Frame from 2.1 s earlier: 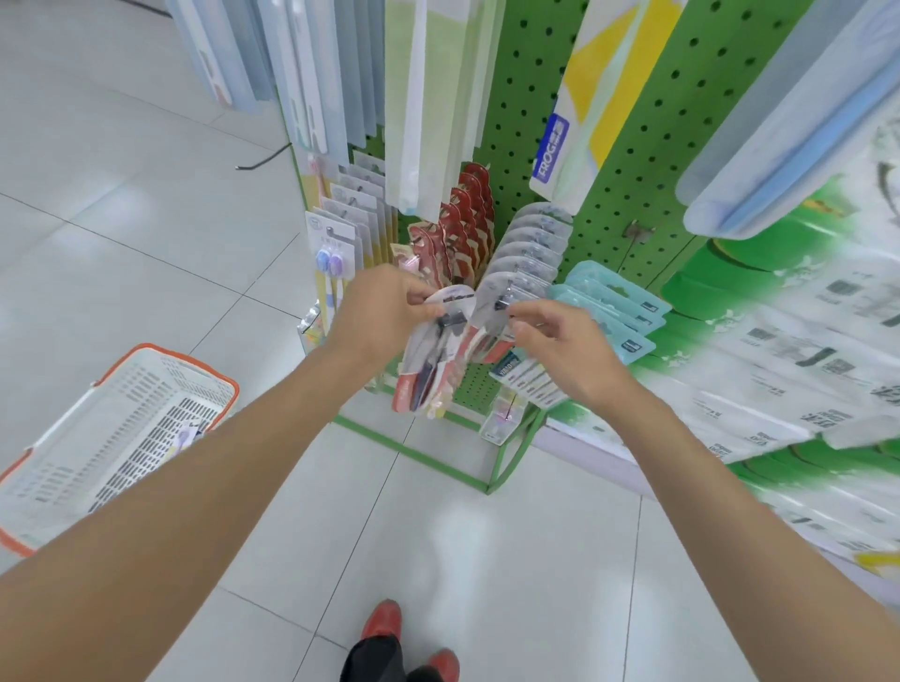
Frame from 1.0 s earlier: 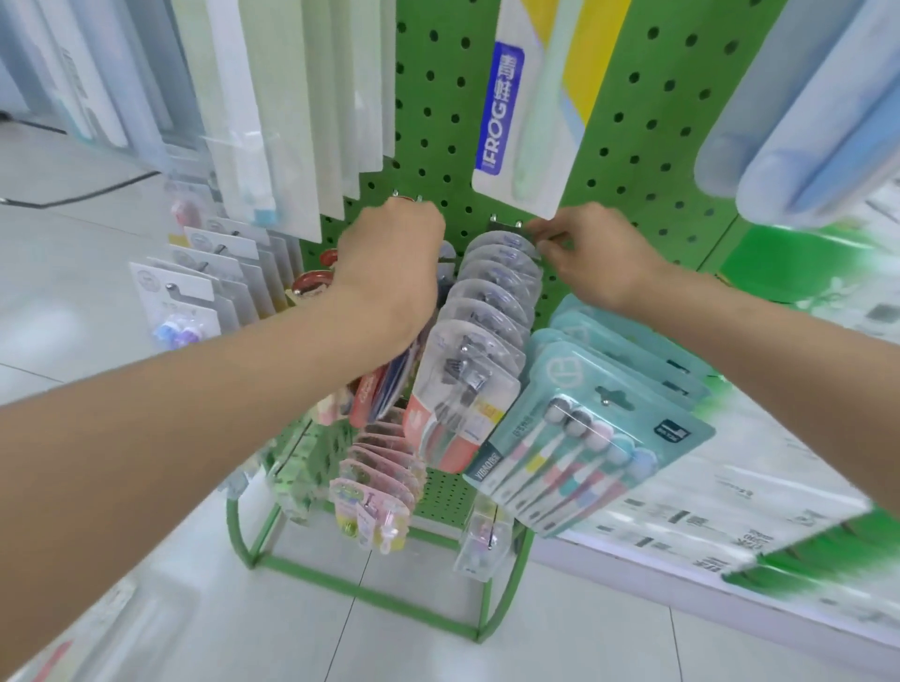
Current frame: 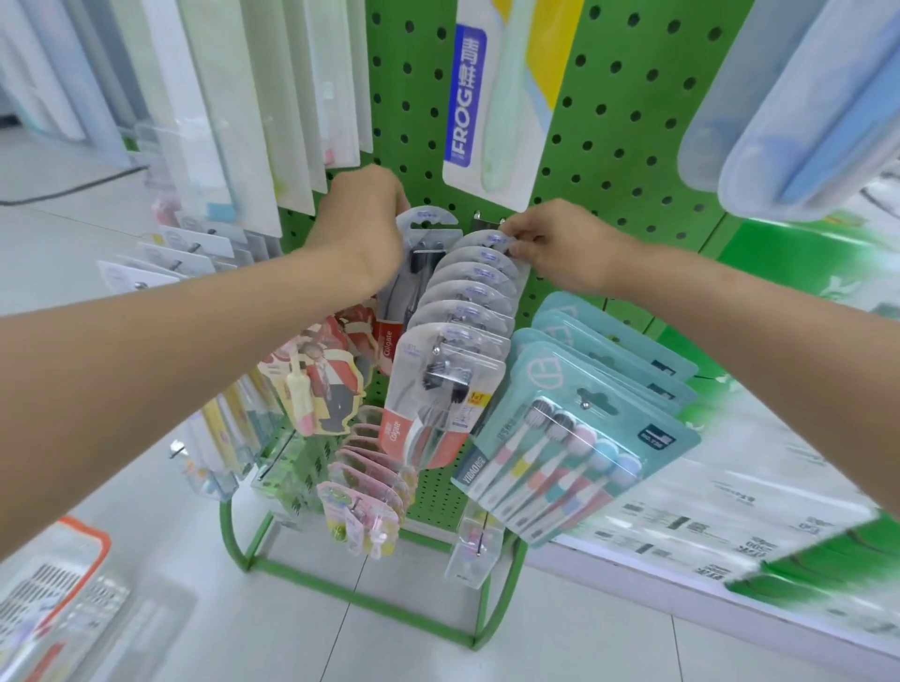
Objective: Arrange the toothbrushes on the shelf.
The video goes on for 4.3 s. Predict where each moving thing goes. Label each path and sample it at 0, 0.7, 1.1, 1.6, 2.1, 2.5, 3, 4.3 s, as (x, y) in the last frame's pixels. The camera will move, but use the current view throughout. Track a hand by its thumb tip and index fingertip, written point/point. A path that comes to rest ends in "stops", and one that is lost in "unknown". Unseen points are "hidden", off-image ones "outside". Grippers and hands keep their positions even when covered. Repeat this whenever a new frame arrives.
Colgate toothbrush twin pack: (415, 274) (425, 268) (425, 258) (472, 233) (483, 225) (483, 225) (483, 225) hidden
teal five-toothbrush pack: (570, 443) (570, 443) (570, 443) (570, 443) (570, 443) (570, 443) (570, 443) (544, 443)
left hand: (375, 232)/(394, 228) (383, 228)/(403, 238) (411, 225)/(426, 222) (457, 239)/(467, 238) (442, 208)/(456, 202) (420, 325)/(418, 277) (405, 319)/(410, 292) (471, 384)/(479, 392)
right hand: (508, 244)/(496, 257) (510, 245)/(509, 269) (503, 250)/(495, 263) (509, 256)/(503, 247) (517, 258)/(511, 232) (452, 381)/(467, 253) (462, 353)/(480, 258) (630, 431)/(617, 406)

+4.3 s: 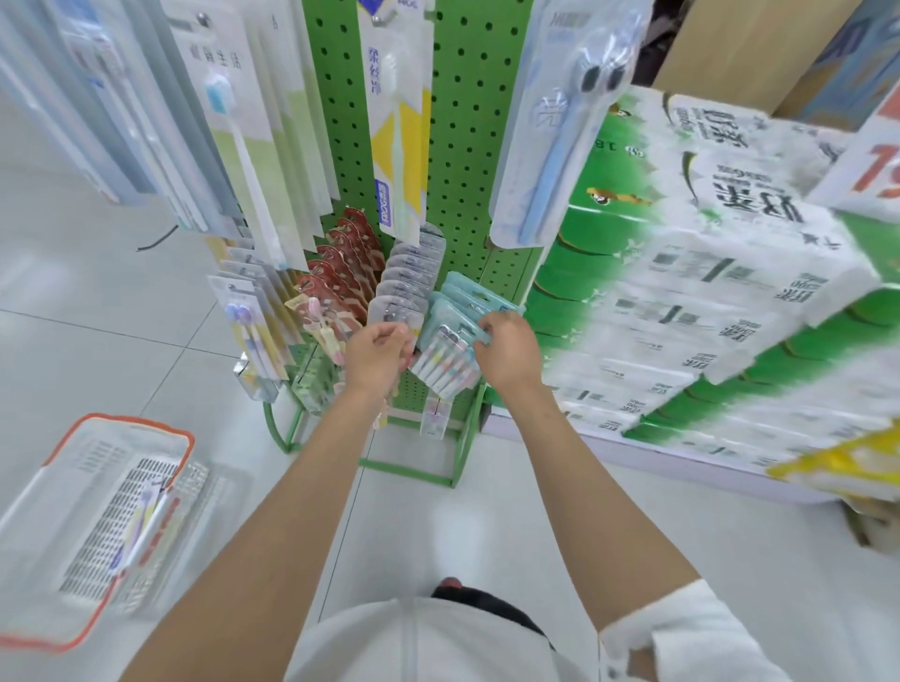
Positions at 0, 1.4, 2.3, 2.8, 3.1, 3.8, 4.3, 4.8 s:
teal five-toothbrush pack: (450, 352) (429, 399) (394, 379) (376, 389) (352, 400) (385, 407) (414, 418) (422, 401)
left hand: (401, 330)/(407, 332) (411, 350)/(416, 357) (359, 338)/(370, 358) (357, 360)/(366, 347) (320, 356)/(343, 357) (351, 364)/(376, 372) (392, 376)/(410, 377) (417, 376)/(429, 357)
right hand: (484, 343)/(482, 331) (459, 348)/(460, 349) (407, 438)/(402, 414) (401, 401)/(423, 362) (391, 426)/(401, 406) (412, 495)/(402, 434) (431, 391)/(418, 403) (405, 371)/(445, 346)

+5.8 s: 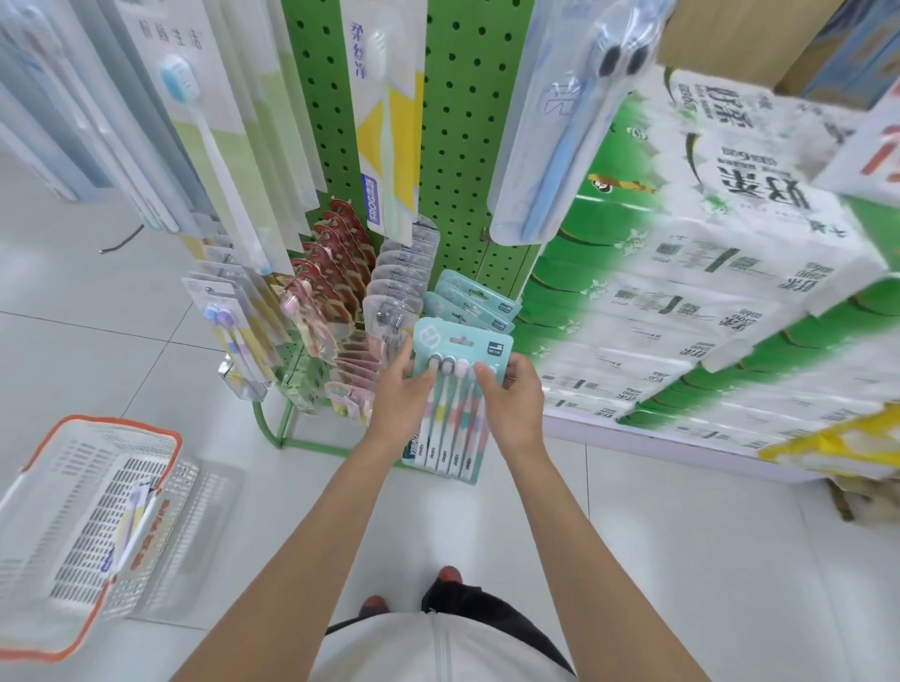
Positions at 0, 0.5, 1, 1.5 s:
teal five-toothbrush pack: (454, 399) (454, 377) (455, 351) (454, 355)
left hand: (435, 372)/(434, 328) (433, 373)/(417, 323) (446, 362)/(422, 311) (440, 367)/(418, 314)
right hand: (483, 364)/(488, 361) (476, 350)/(481, 345) (477, 344)/(484, 341) (488, 348)/(495, 349)

